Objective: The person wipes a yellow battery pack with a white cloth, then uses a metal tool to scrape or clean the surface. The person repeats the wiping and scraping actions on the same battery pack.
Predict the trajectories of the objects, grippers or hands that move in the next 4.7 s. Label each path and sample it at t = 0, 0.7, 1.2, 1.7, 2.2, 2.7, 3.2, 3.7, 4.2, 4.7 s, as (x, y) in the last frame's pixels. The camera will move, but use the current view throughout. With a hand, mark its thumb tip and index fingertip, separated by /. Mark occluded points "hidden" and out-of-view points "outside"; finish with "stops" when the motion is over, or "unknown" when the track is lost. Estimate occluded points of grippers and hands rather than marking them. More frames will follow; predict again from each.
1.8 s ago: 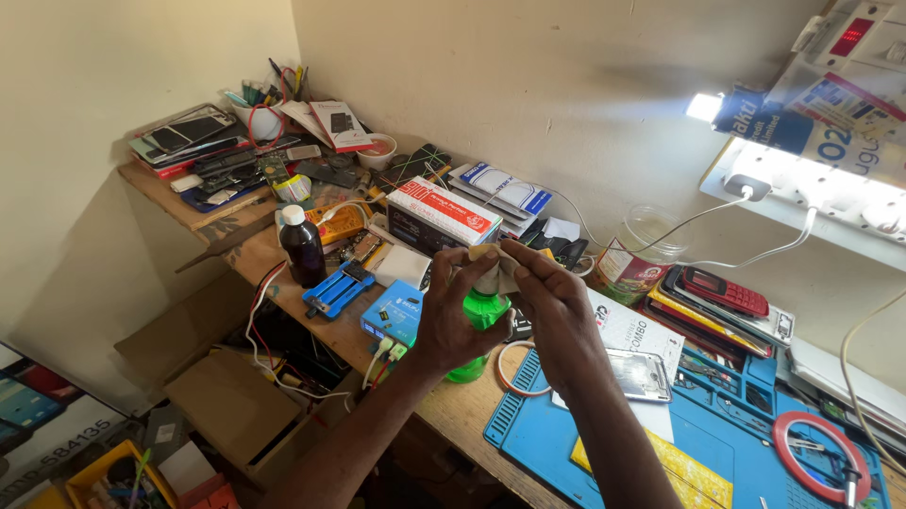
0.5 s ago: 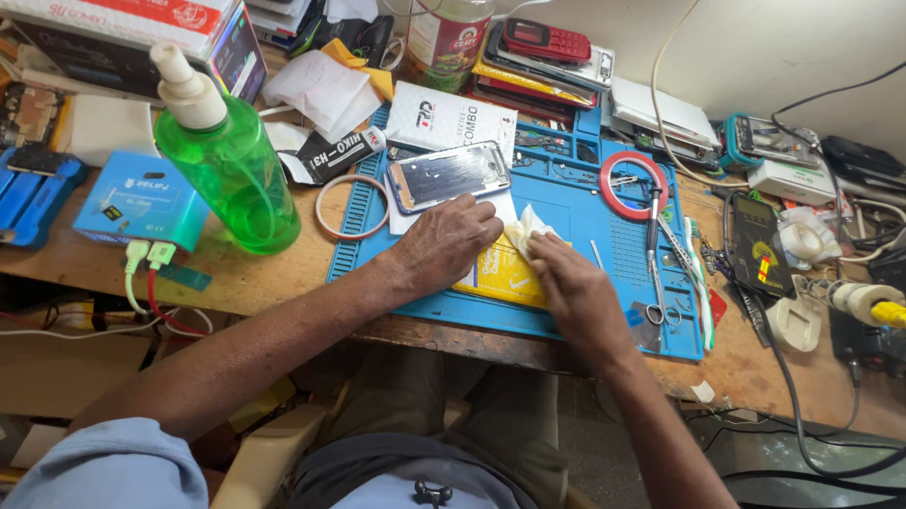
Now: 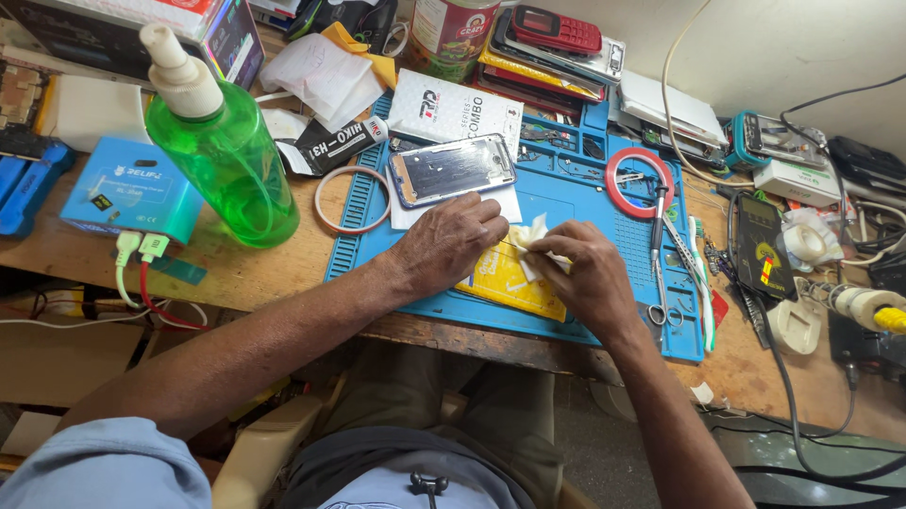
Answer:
white cloth: (529, 240) (522, 245) (561, 253) (548, 253) (519, 249) (546, 260) (523, 266) (554, 281) (575, 260) (547, 246)
left hand: (484, 241)/(491, 237) (491, 245)/(496, 245) (490, 241)/(486, 240) (494, 250)/(491, 248) (496, 250)/(493, 249) (496, 250)/(491, 248) (499, 251)/(494, 249) (494, 251)/(490, 248) (485, 243)/(481, 243) (503, 247)/(500, 246)
right hand: (535, 261)/(535, 249) (533, 263)/(533, 255) (548, 268)/(555, 262) (542, 268)/(548, 261) (529, 270)/(529, 264) (549, 279)/(551, 266) (526, 267)/(527, 262) (542, 273)/(546, 269) (592, 252)/(592, 242) (550, 267)/(545, 257)

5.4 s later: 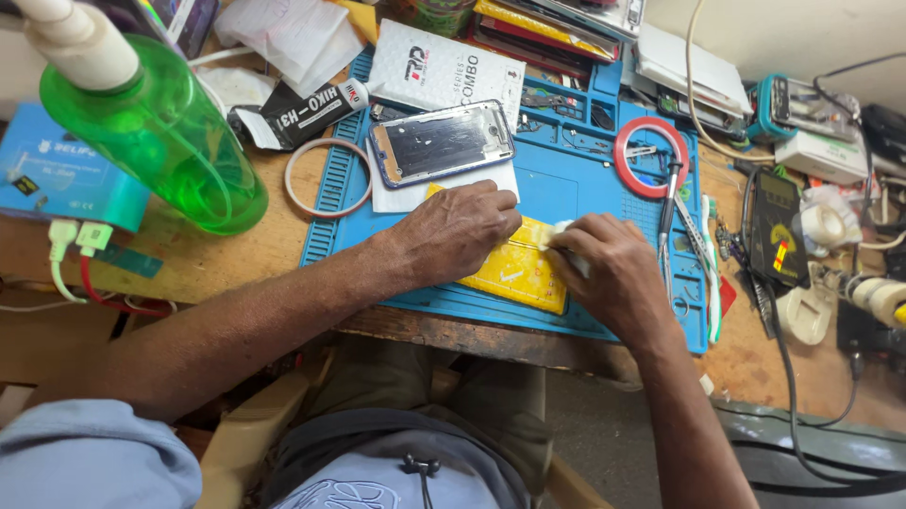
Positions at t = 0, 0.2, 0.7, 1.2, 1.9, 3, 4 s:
white cloth: (558, 236) (604, 228) (622, 267) (619, 263) (617, 266) (600, 249) (571, 238)
thin black phone bezel frame: (507, 269) (516, 270) (527, 265) (531, 261) (501, 248) (494, 253) (490, 250)
left hand: (490, 233)/(494, 231) (497, 234)/(495, 235) (506, 240)/(502, 232) (501, 235)/(499, 233) (536, 254)/(541, 204) (530, 290)/(547, 225) (537, 297)/(547, 230)
right hand: (550, 254)/(556, 245) (617, 231)/(619, 220) (628, 266)/(640, 253) (626, 267)/(637, 252) (623, 264)/(631, 251) (605, 274)/(607, 253) (530, 293)/(565, 238)

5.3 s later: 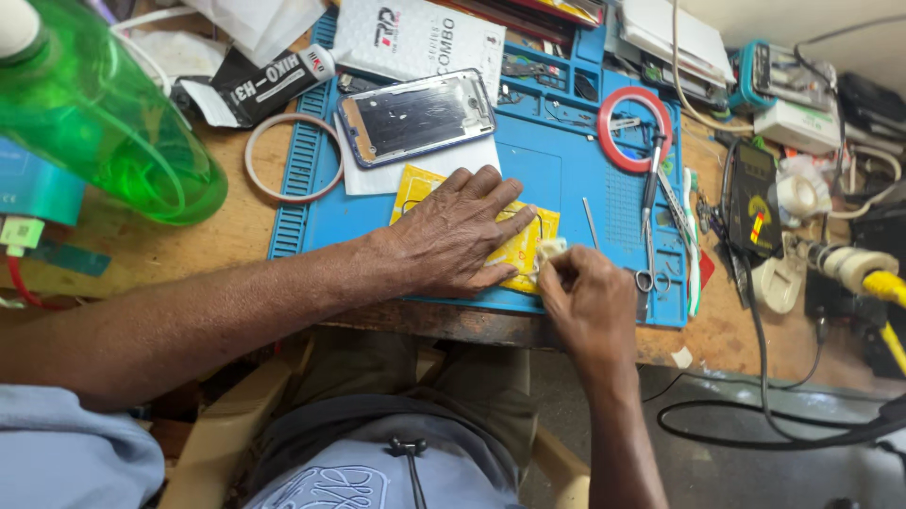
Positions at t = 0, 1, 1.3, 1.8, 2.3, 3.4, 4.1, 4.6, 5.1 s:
white cloth: (549, 252) (553, 223) (551, 197) (611, 266) (624, 280) (568, 274) (540, 231) (566, 237) (576, 258)
thin black phone bezel frame: (469, 238) (472, 235) (472, 238) (462, 250) (478, 258) (477, 244) (470, 242) (468, 241) (480, 242)
left hand: (509, 275)/(529, 206) (511, 275)/(532, 204) (514, 274)/(538, 203) (493, 296)/(519, 224) (498, 271)/(497, 258) (518, 288)/(525, 217) (517, 282)/(519, 217) (517, 283)/(521, 213) (531, 274)/(513, 220)
right hand: (543, 244)/(553, 250) (545, 230)/(553, 236) (553, 197)/(559, 198) (623, 264)/(625, 262) (637, 277)/(640, 274) (579, 271)/(580, 261) (547, 262)/(543, 239) (523, 297)/(543, 239) (577, 293)/(581, 280)

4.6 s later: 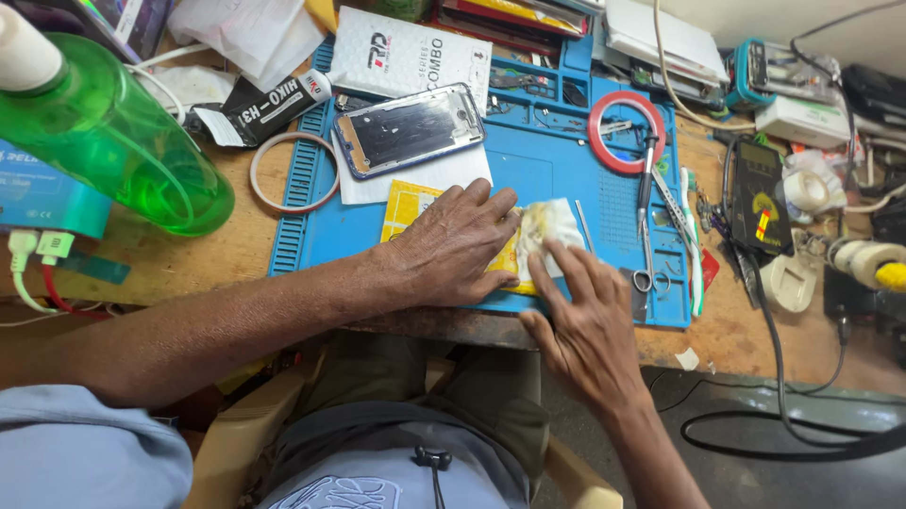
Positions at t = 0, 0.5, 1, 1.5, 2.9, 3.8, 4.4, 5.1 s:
white cloth: (549, 235) (566, 258) (603, 297) (601, 286) (620, 275) (611, 268) (545, 264) (532, 238)
flat yellow pack: (464, 238) (464, 238) (464, 238) (446, 250) (462, 270) (499, 247) (505, 236) (505, 236)
thin black phone bezel frame: (459, 246) (471, 246) (464, 275) (514, 274) (501, 255) stops
left hand: (509, 284)/(508, 217) (522, 274)/(502, 224) (527, 244)/(517, 249) (484, 216)/(477, 213) (458, 195)/(479, 192) (486, 195)/(513, 187) (494, 244)/(516, 202) (496, 243)/(510, 201)
right hand: (512, 295)/(528, 239) (571, 292)/(572, 278) (630, 299)/(644, 284) (628, 285)/(636, 265) (631, 267)/(632, 250) (620, 256)/(614, 230) (538, 285)/(540, 268) (532, 231)/(539, 232)

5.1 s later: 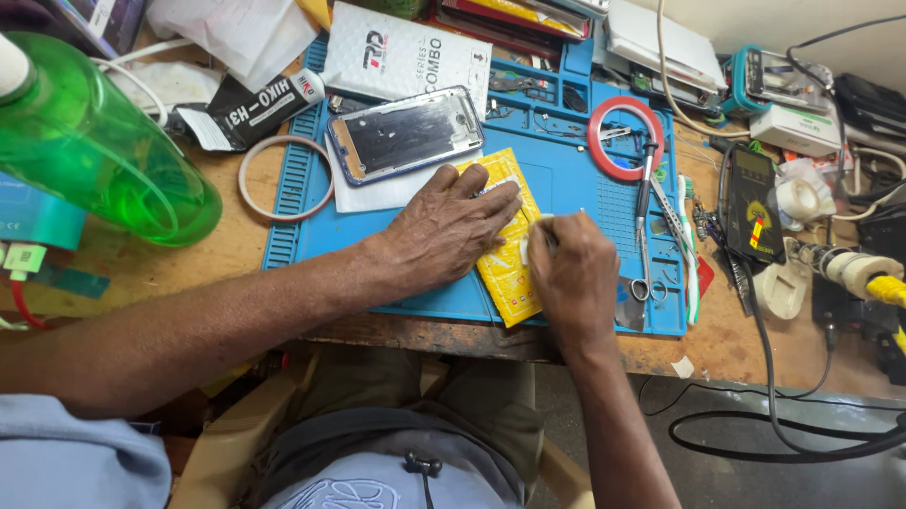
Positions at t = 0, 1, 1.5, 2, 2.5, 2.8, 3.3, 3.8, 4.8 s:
white cloth: (535, 238) (536, 240) (550, 249) (543, 237) (542, 238) (535, 217) (562, 222) (524, 201) (598, 301)
left hand: (498, 242)/(513, 199) (496, 236)/(516, 198) (497, 232)/(515, 194) (499, 232)/(515, 191) (496, 230)/(523, 166) (494, 228)/(518, 160) (495, 233)/(519, 170) (493, 232)/(519, 175) (497, 230)/(511, 197)
right hand: (536, 230)/(542, 232) (541, 284)/(534, 248) (520, 282)/(529, 230) (525, 231)/(538, 236) (521, 220)/(533, 223) (519, 202)/(530, 207) (557, 226)/(559, 216) (525, 222)/(521, 201) (605, 299)/(602, 284)

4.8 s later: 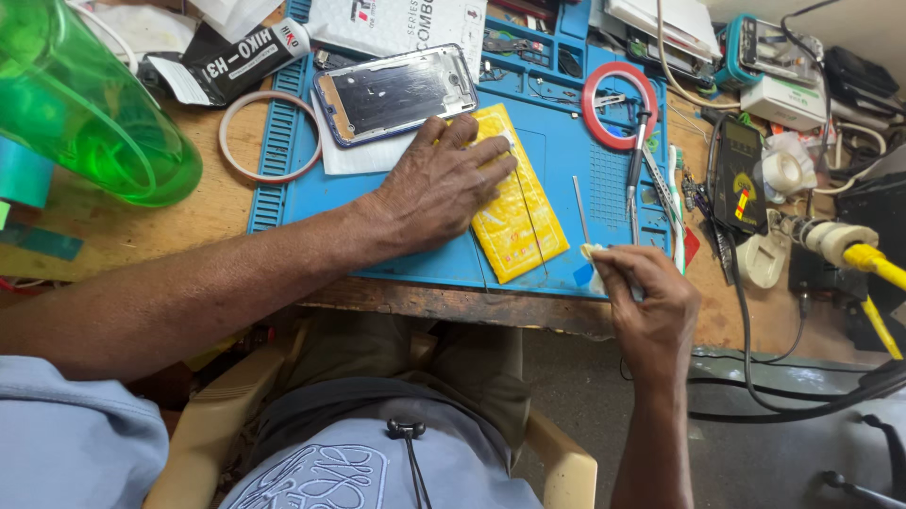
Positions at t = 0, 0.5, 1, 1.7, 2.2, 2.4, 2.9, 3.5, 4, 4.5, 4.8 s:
white cloth: (595, 266) (568, 275) (615, 277) (632, 277) (632, 275) (641, 272) (570, 251) (562, 259) (609, 234) (567, 228) (565, 222)
thin black phone bezel frame: (507, 218) (504, 204) (503, 219) (511, 208) (505, 196) stops
left hand: (493, 194)/(509, 159) (518, 183)/(512, 148) (484, 282)/(569, 212) (511, 270)/(549, 205) (505, 236)/(540, 195) (510, 236)/(559, 178) (526, 243)/(560, 184) (524, 238)/(557, 188) (539, 248)/(566, 202) (527, 276)/(566, 228) (526, 277)/(565, 232)
right hand: (601, 264)/(599, 249) (574, 281)/(567, 268) (628, 269)/(631, 255) (650, 270)/(657, 257) (649, 269)/(655, 257) (653, 272)/(677, 254) (582, 261)/(587, 242) (523, 281)/(556, 241) (613, 241)/(618, 220) (578, 254)/(564, 214) (566, 220)/(567, 214)

